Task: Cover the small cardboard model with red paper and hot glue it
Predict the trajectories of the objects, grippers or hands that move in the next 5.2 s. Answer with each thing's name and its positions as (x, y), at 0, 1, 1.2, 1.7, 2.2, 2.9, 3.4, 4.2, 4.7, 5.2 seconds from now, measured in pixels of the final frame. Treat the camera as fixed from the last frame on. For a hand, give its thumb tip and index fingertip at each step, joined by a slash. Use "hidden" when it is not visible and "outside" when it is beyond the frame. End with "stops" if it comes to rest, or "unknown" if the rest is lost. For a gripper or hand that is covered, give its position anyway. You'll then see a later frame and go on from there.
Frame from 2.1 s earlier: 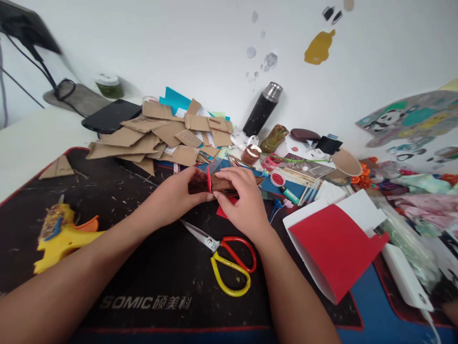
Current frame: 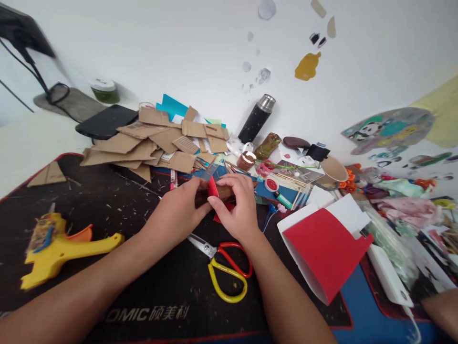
right hand: (210, 194)/(217, 187) (219, 194)/(220, 188) (219, 194)/(219, 188) (221, 193)/(221, 188) (218, 196)/(218, 190) stops

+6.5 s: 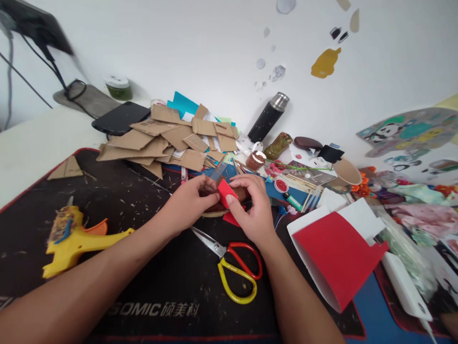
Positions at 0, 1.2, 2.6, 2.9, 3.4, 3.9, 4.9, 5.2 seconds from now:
small brown cardboard model: (235, 195) (234, 196) (229, 197) (229, 195) (225, 194) (223, 193) stops
small folded red paper piece: (226, 192) (226, 193) (220, 193) (220, 193) (216, 192) (212, 188) (213, 184) (214, 183)
left hand: (224, 196)/(219, 192) (224, 199)/(219, 194) (223, 198)/(217, 191) (222, 195)/(212, 188) (220, 190)/(211, 188) (229, 202)/(215, 188) (227, 193)/(215, 184) (229, 191)/(214, 185)
right hand: (229, 194)/(230, 190) (229, 195)/(230, 190) (225, 194)/(226, 191) (222, 197)/(223, 190) (221, 204)/(215, 183) (221, 201)/(213, 185) stops

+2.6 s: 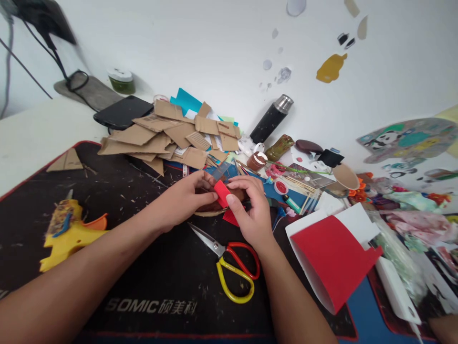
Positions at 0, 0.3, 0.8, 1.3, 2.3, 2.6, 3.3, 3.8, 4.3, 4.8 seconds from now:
small brown cardboard model: (230, 196) (231, 195) (227, 193) (224, 192) (222, 192) (222, 190) (222, 190) (221, 190) (223, 189) (221, 180)
small folded red paper piece: (222, 192) (223, 192) (218, 191) (215, 187) (215, 183) (216, 182) (212, 186) (214, 184) (218, 184) (215, 173)
left hand: (225, 198)/(218, 190) (224, 194)/(214, 187) (222, 189)/(213, 187) (231, 201)/(217, 187) (229, 192)/(217, 183) (231, 191)/(216, 183) (225, 201)/(221, 185) (226, 203)/(214, 184) (226, 200)/(224, 181) (224, 182)/(221, 165)
right hand: (228, 193)/(228, 190) (224, 196)/(226, 189) (223, 203)/(217, 182) (223, 200)/(216, 184) (223, 198)/(213, 183) (224, 198)/(212, 182) (224, 199)/(215, 184) (225, 198)/(213, 183) (224, 196)/(217, 180) (215, 186)/(216, 170)

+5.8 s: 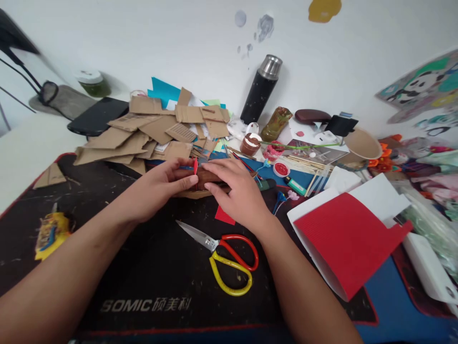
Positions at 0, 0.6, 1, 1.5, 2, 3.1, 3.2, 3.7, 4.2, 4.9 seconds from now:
small folded red paper piece: (195, 167) (198, 169) (198, 170) (199, 170) (201, 173) stops
left hand: (203, 177)/(202, 168) (211, 181)/(205, 169) (210, 182)/(204, 171) (210, 181)/(203, 172) (213, 181)/(205, 171) (213, 183)/(204, 176) (213, 183)/(203, 176) (215, 184)/(205, 175) (215, 185)/(205, 174) (216, 188)/(213, 172)

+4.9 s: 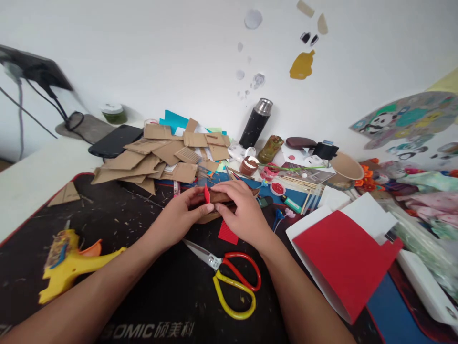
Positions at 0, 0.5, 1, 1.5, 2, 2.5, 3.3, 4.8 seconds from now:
small brown cardboard model: (215, 200) (216, 200) (216, 199) (209, 193) (215, 193) (214, 195) (212, 190) (219, 205)
small folded red paper piece: (207, 195) (207, 194) (206, 197) (201, 199) (202, 202) (201, 202) (203, 197) (208, 205)
left hand: (221, 205)/(217, 191) (221, 205)/(219, 193) (214, 205)/(207, 183) (207, 209)/(203, 164) (202, 213)/(200, 169) (204, 212)/(203, 182) (207, 204)/(205, 181) (210, 211)/(211, 192)
right hand: (217, 203)/(209, 192) (218, 202)/(209, 192) (215, 204)/(205, 191) (219, 210)/(203, 191) (220, 216)/(205, 206) (218, 218)/(208, 212) (223, 206)/(209, 198) (226, 222)/(206, 194)

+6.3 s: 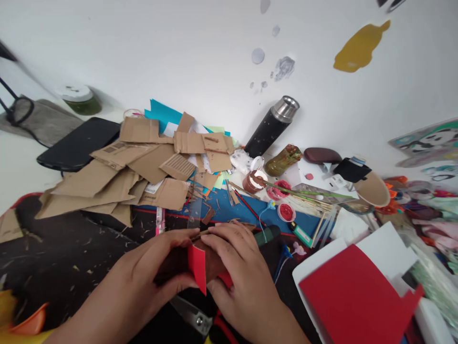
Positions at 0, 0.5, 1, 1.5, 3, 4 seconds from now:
small brown cardboard model: (211, 261) (207, 258) (206, 254) (208, 243) (191, 234) (192, 235)
small folded red paper piece: (198, 267) (195, 262) (194, 257) (198, 243) (179, 232) (181, 233)
left hand: (196, 266)/(195, 240) (185, 267)/(191, 242) (192, 261)/(189, 239) (198, 253)/(190, 236) (190, 250)/(175, 229) (191, 256)/(179, 226)
right hand: (220, 273)/(197, 241) (214, 269)/(196, 242) (206, 262)/(197, 238) (205, 250)/(200, 230) (199, 243)/(199, 229) (202, 241)/(200, 229)

